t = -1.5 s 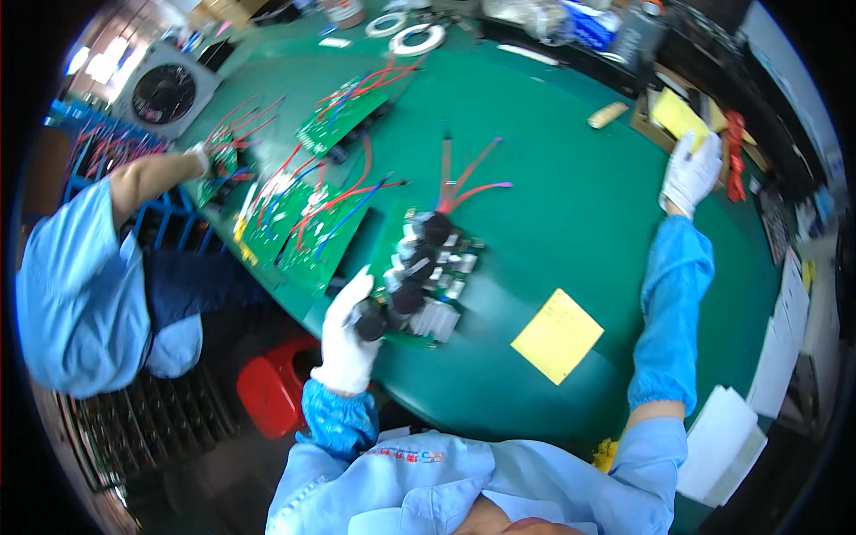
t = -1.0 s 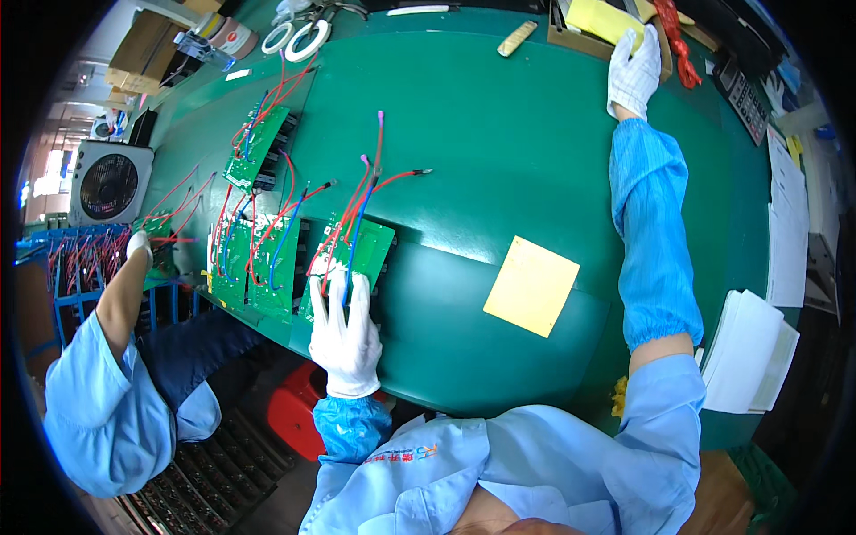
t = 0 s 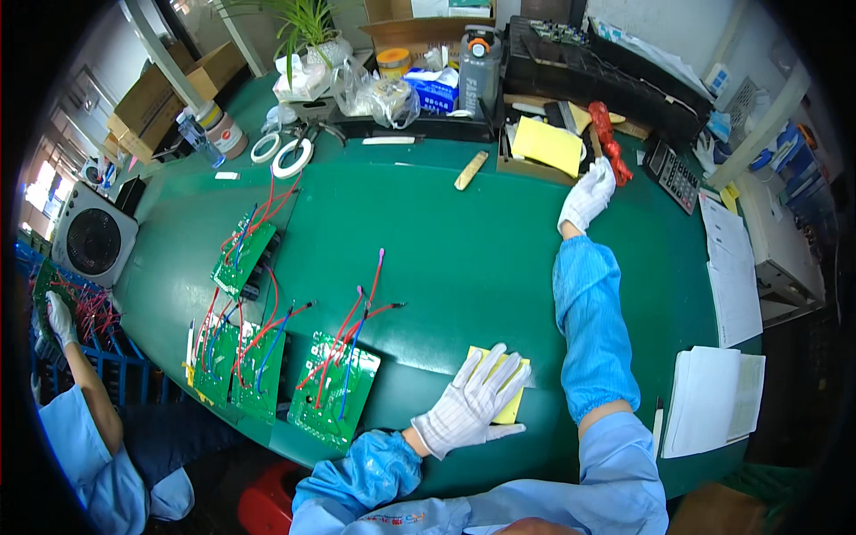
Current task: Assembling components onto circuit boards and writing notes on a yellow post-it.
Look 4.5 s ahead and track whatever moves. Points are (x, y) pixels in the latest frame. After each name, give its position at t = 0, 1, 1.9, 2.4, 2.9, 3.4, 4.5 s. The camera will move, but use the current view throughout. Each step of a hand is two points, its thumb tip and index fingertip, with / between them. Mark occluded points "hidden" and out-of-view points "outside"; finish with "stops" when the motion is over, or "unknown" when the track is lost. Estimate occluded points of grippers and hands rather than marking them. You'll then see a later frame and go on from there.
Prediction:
yellow paper note: (499, 384) (470, 343) (481, 326) stops
clear ballpoint pen with black end: hidden hidden (511, 306) (505, 314) (502, 321) (503, 322) (509, 318)
left hand: (520, 428)/(523, 369) (496, 378)/(467, 330) (482, 360)/(438, 313) (469, 350)/(435, 308) stops
right hand: (593, 164)/(598, 159) (543, 151)/(532, 136) (474, 298)/(463, 288) (473, 317)/(457, 296) (473, 326)/(456, 300) (474, 325)/(457, 301) (479, 320)/(463, 296)

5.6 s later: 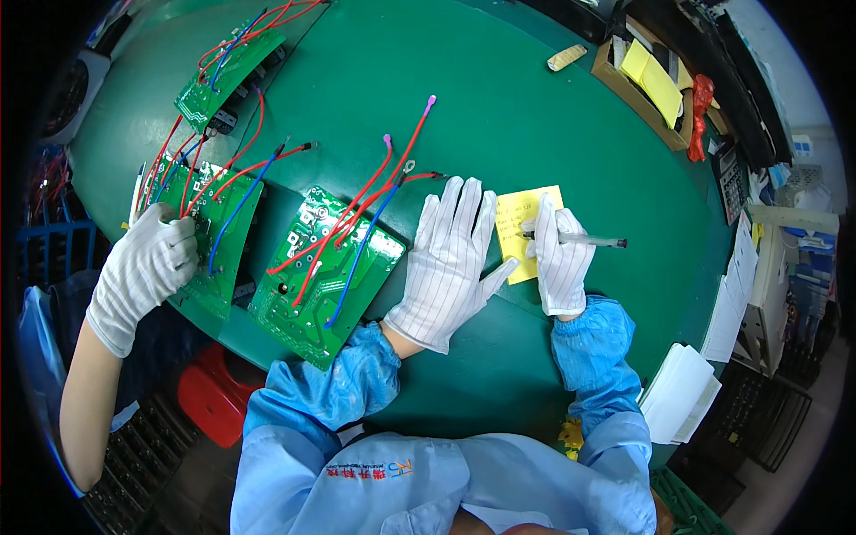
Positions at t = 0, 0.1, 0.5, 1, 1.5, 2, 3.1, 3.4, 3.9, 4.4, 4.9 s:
yellow paper note: (531, 234) (531, 234) (532, 235) (529, 231) (547, 218) (521, 215) (524, 235) stops
clear ballpoint pen with black end: (574, 239) (575, 240) (606, 239) (539, 285) (522, 276) (644, 232) (575, 204) (569, 213) stops
right hand: (538, 222)/(541, 190) (537, 224)/(540, 192) (587, 194)/(561, 193) (520, 238)/(548, 207) (535, 250)/(550, 215) (619, 191)/(594, 193) (520, 205)/(511, 173) (524, 208)/(511, 175) (518, 212)/(508, 176) (520, 213)/(513, 173) (527, 204)/(516, 170)

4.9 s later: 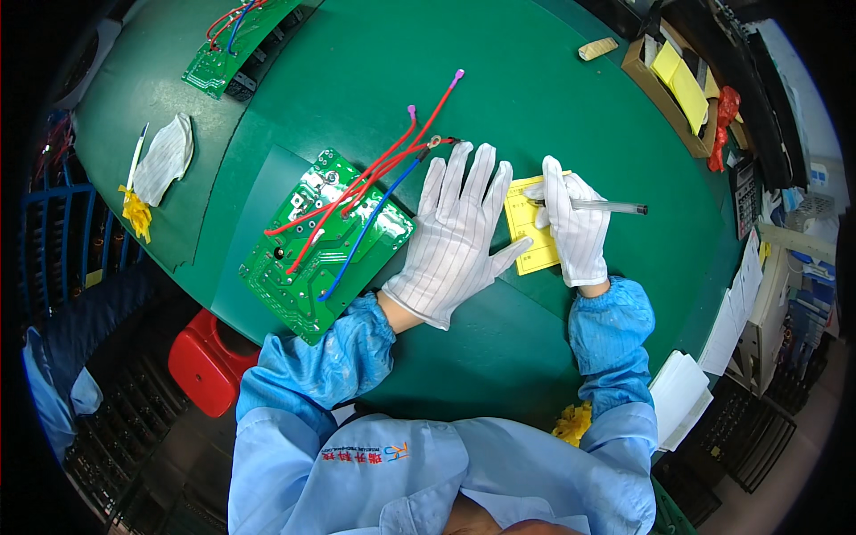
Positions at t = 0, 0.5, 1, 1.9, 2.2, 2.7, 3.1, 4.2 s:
clear ballpoint pen with black end: (590, 206) (592, 205) (594, 203) (602, 234) (591, 241) stops
right hand: (546, 191)/(539, 155) (550, 189)/(542, 154) (554, 191)/(550, 152) (557, 214)/(555, 179) (543, 223)/(546, 187) stops

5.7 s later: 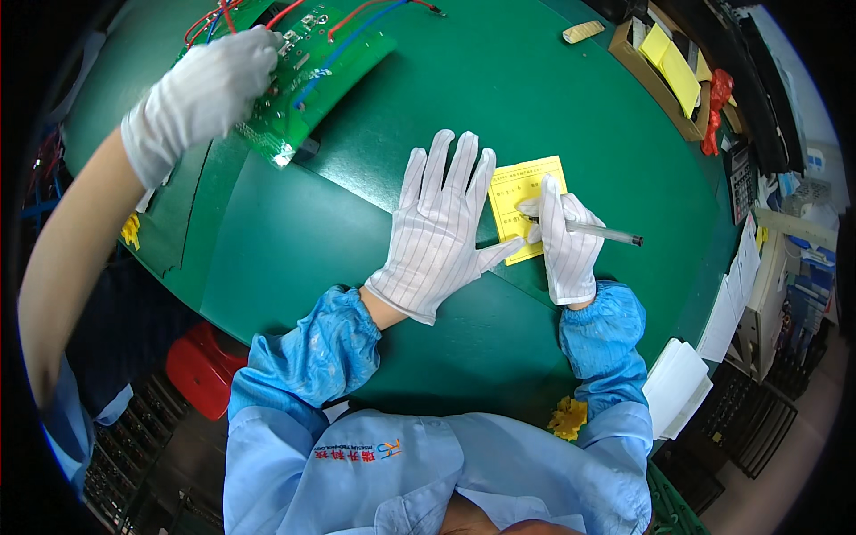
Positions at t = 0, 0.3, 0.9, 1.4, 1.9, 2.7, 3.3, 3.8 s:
clear ballpoint pen with black end: (586, 229) (584, 228) (585, 227) (616, 215) (606, 215) (610, 216) stops
right hand: (542, 206)/(537, 170) (542, 206)/(540, 168) (537, 208)/(541, 172) (575, 199)/(580, 164) (563, 200)/(564, 163) (567, 202)/(572, 162) (570, 200)/(575, 163) (575, 199)/(579, 163)

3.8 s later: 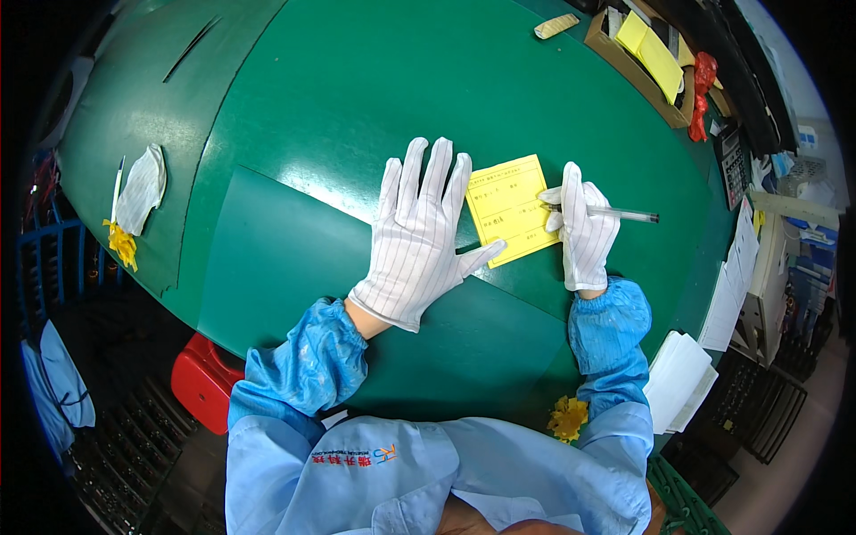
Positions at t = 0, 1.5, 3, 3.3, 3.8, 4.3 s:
clear ballpoint pen with black end: (601, 211) (598, 238) (600, 237) (601, 238) stops
right hand: (559, 197)/(559, 160) (555, 220)/(550, 191) (559, 217)/(557, 187) (558, 217)/(557, 186) (565, 218)/(569, 183) (565, 217)/(571, 181)

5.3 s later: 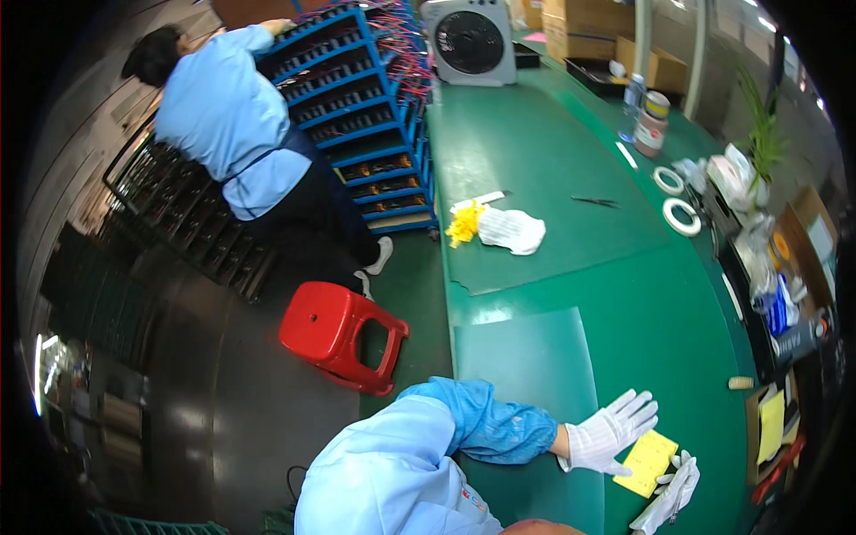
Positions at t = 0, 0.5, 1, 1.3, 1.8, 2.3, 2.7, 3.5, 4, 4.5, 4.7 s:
clear ballpoint pen with black end: (674, 491) (689, 473) (687, 472) (687, 472) (686, 472) (686, 473) (684, 471) (686, 467) (690, 478) (681, 479) (682, 475)
right hand: (695, 461)/(685, 452) (706, 445)/(688, 439) (704, 446)/(688, 439) (702, 446)/(685, 439) (698, 447)/(683, 439) (697, 446)/(683, 441) (699, 447)/(684, 440) (704, 443)/(683, 432) (700, 449)/(692, 439) stops

